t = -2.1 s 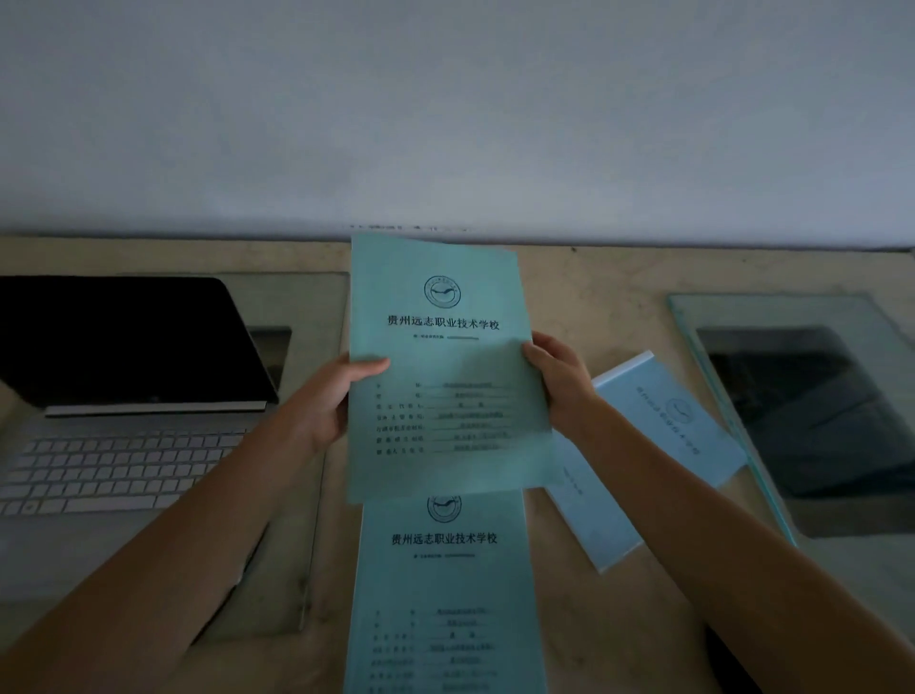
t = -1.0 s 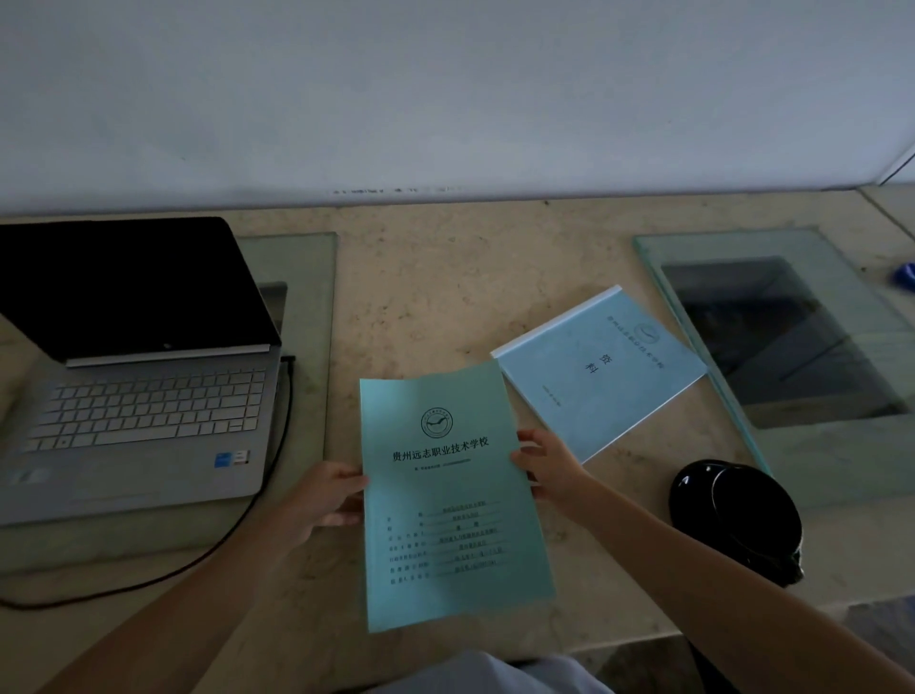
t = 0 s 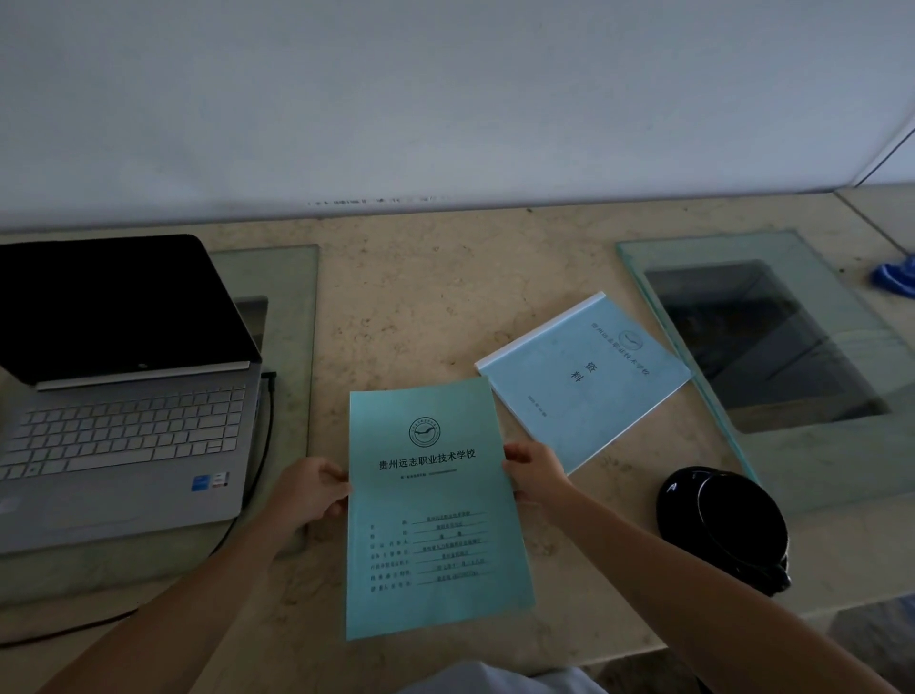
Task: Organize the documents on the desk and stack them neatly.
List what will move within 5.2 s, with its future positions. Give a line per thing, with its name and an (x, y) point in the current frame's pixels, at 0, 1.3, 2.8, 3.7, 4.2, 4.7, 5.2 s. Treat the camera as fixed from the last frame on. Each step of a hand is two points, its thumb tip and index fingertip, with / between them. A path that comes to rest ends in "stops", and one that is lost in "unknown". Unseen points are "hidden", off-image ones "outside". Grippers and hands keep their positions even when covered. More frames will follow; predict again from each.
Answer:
light blue booklet with white spine: (583, 379) (581, 357) (427, 497) (436, 517) (434, 519) (434, 519) (448, 516)
left hand: (350, 486)/(344, 483) (540, 329)/(531, 325) (364, 480)/(363, 475) (362, 510)/(348, 515) (359, 499)/(342, 503) (380, 453)/(374, 457) (400, 452)/(379, 428)
right hand: (502, 466)/(488, 456) (639, 395)/(627, 376) (496, 453)/(492, 433) (514, 456)/(499, 438) (524, 449)/(515, 428) (496, 471)/(488, 454) (498, 469)/(502, 451)

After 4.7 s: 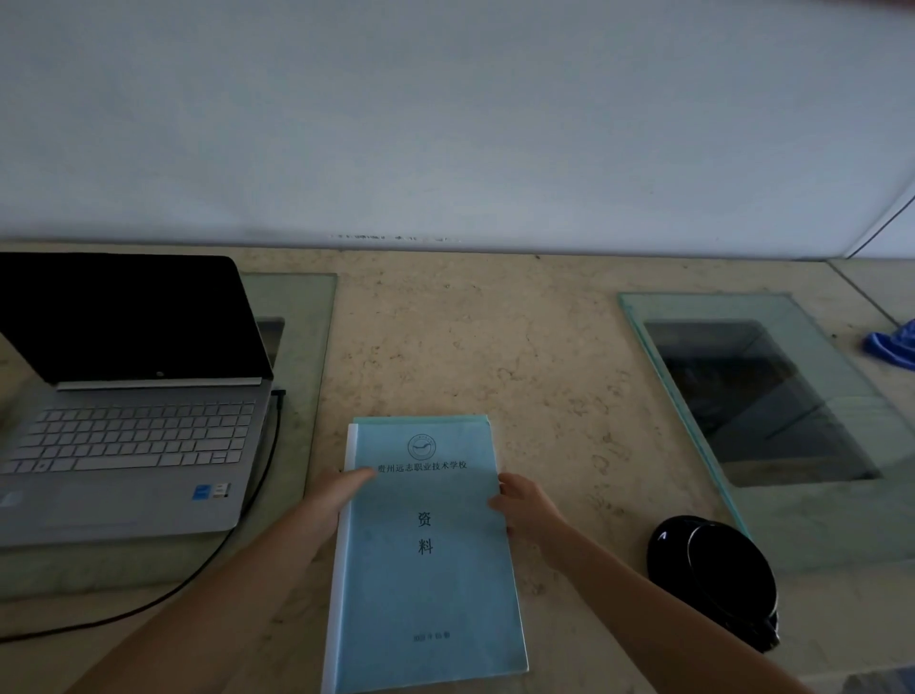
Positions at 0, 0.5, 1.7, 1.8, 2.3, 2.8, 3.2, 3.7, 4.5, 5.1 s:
light blue booklet with white spine: (426, 547) (440, 544) (429, 420) (430, 420) (439, 421) (413, 348) (406, 304) (396, 293) (399, 285) (399, 285)
left hand: (379, 476)/(373, 481) (398, 476)/(380, 452) (361, 404)/(362, 372) (363, 410)/(365, 378) (352, 447)/(365, 410) (350, 333)/(349, 336) (354, 283)/(352, 292) (350, 278)/(351, 279) (368, 281)/(367, 289) (479, 331)/(473, 308)
right hand: (491, 504)/(483, 487) (493, 501)/(498, 485) (491, 399)/(499, 381) (488, 405)/(495, 377) (489, 425)/(495, 386) (451, 339)/(450, 328) (440, 287)/(438, 287) (432, 274)/(429, 280) (449, 275)/(441, 274) (541, 359)/(544, 342)

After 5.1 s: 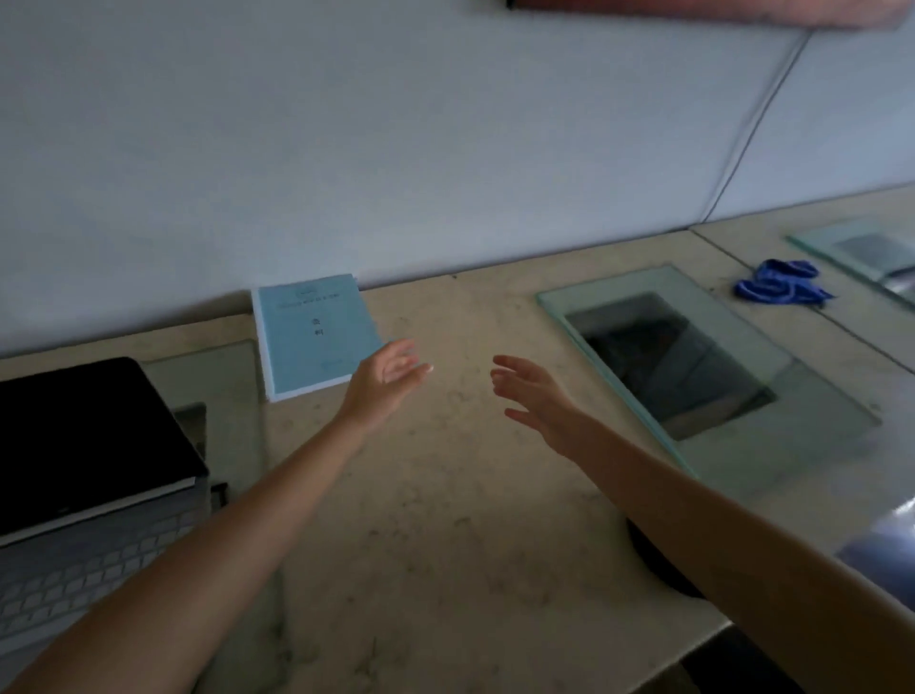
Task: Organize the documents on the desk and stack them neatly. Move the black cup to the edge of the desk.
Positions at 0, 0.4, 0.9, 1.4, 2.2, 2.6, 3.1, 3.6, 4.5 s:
round black cup: (658, 562) (658, 562) (679, 538) (668, 540) (520, 515) (313, 654) outside outside outside
left hand: (428, 368)/(415, 346) (599, 462)/(584, 418) (699, 515)/(664, 471) (681, 528)/(663, 491) (511, 512)/(501, 482) outside/(254, 646) outside outside outside
right hand: (492, 380)/(490, 362) (672, 467)/(677, 436) (737, 544)/(749, 514) (726, 538)/(717, 519) (560, 494)/(547, 478) (335, 633)/(325, 610) outside outside outside

